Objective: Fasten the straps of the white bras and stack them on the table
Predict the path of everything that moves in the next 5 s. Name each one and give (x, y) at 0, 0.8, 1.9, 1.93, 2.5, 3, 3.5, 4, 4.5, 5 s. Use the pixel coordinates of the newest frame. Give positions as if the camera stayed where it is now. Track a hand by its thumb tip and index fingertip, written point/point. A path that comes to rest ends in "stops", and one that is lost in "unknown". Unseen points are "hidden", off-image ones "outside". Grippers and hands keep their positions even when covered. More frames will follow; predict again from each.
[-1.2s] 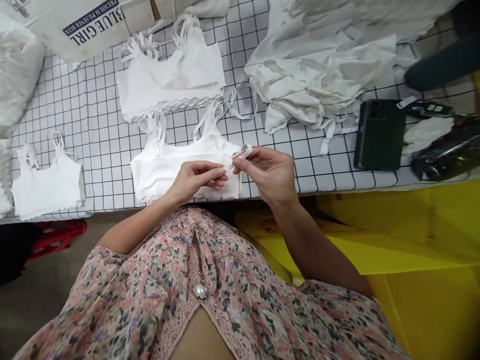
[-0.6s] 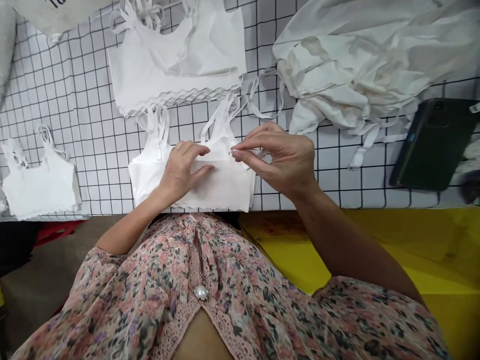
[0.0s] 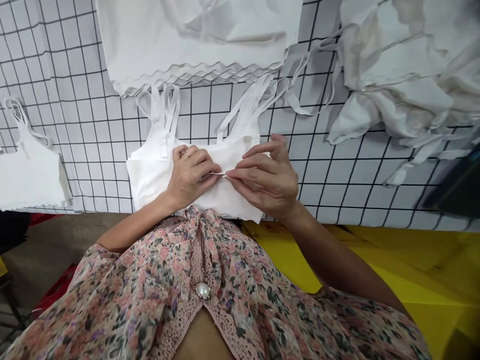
left hand: (218, 168)/(217, 172) (217, 171)/(219, 178) (225, 175)/(223, 177) (224, 175)/(223, 177) (227, 176)/(222, 177) (226, 176)/(222, 177) (226, 176)/(224, 175) (225, 174)/(216, 180) (222, 171)/(218, 181) (222, 173)/(221, 181)
right hand: (227, 174)/(227, 176) (224, 182)/(221, 185) (225, 174)/(226, 179) (224, 174)/(226, 179) (226, 174)/(227, 176) (224, 174)/(226, 176) (225, 174)/(226, 176) (227, 175)/(229, 180) stops

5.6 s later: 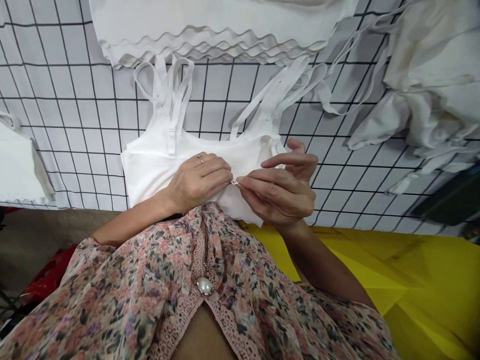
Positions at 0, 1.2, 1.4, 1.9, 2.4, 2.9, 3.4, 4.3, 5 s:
left hand: (233, 175)/(229, 182) (234, 176)/(231, 182) (234, 176)/(230, 182) (233, 176)/(230, 182) (234, 178)/(230, 181) (232, 176)/(230, 182) (241, 204)/(228, 206) (216, 176)/(210, 174) (233, 184)/(228, 180)
right hand: (238, 182)/(233, 184) (238, 181)/(235, 184) (239, 181)/(236, 185) (239, 182)/(234, 184) (239, 181)/(234, 183) (236, 184)/(228, 190) (233, 203)/(220, 214) (234, 197)/(229, 198) (223, 197)/(225, 200)

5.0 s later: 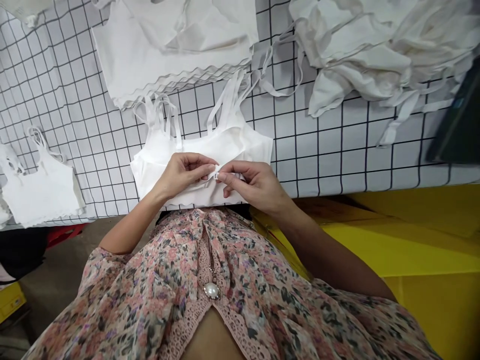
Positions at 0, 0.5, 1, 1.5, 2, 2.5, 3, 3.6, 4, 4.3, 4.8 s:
left hand: (220, 168)/(218, 169) (218, 171)/(218, 170) (220, 173)/(218, 172) (222, 173)/(217, 172) (217, 169)/(215, 174) (206, 170)/(196, 169) (175, 182)/(164, 173) (169, 197)/(164, 179) (159, 195)/(158, 181) (175, 190)/(165, 167) (169, 183)/(155, 162)

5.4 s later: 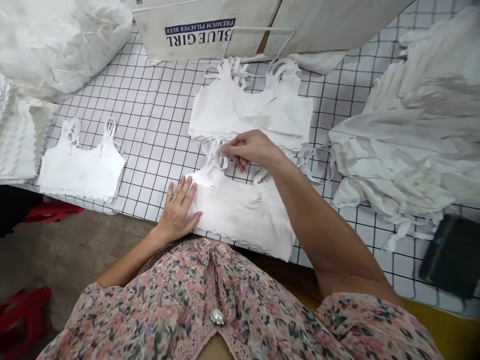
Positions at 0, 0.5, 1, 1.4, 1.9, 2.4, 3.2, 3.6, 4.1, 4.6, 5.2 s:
white bra with scalloped hem: (236, 210) (235, 208) (236, 211) (234, 210) (233, 208) (231, 204) (233, 203) (226, 200) stops
left hand: (201, 212)/(197, 183) (203, 211)/(204, 184) (204, 212)/(206, 186) (204, 212)/(206, 186) (202, 210)/(204, 185) (201, 207)/(205, 181) (235, 213)/(249, 186) (200, 198)/(196, 168) (191, 181)/(195, 161) outside/(472, 69) unknown
right hand: (214, 152)/(227, 151) (211, 158)/(226, 152) (214, 156)/(230, 152) (216, 143)/(228, 143) (227, 139)/(227, 129) (249, 234)/(266, 204) (245, 205)/(267, 174) (302, 207)/(308, 184) outside unknown

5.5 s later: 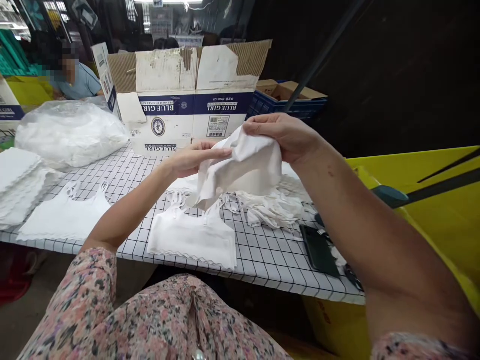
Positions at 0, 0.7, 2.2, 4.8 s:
white bra with scalloped hem: (240, 165) (228, 168) (225, 159) (207, 144)
left hand: (235, 158)/(231, 161) (206, 149)/(202, 159) (184, 119)/(178, 132) (179, 134)/(173, 135)
right hand: (235, 129)/(242, 136) (231, 146)/(235, 145) (237, 136)/(239, 142) (233, 135)/(241, 138)

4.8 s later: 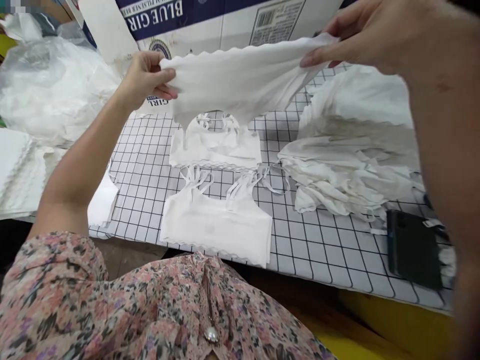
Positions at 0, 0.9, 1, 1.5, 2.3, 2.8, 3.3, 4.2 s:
white bra with scalloped hem: (236, 82) (226, 220) (225, 222) (222, 222) (216, 228) stops
left hand: (184, 71)/(173, 74) (169, 226)/(179, 228) (168, 226)/(178, 228) (190, 229)/(197, 210) (182, 181)/(186, 178) (191, 165)/(189, 164) (190, 166)/(189, 168) (187, 183)/(190, 181)
right hand: (296, 48)/(311, 52) (278, 252)/(271, 252) (274, 254)/(266, 253) (239, 257)/(245, 225) (186, 140)/(192, 145) (189, 144)/(195, 147) (203, 144)/(200, 133) (209, 176)/(209, 180)

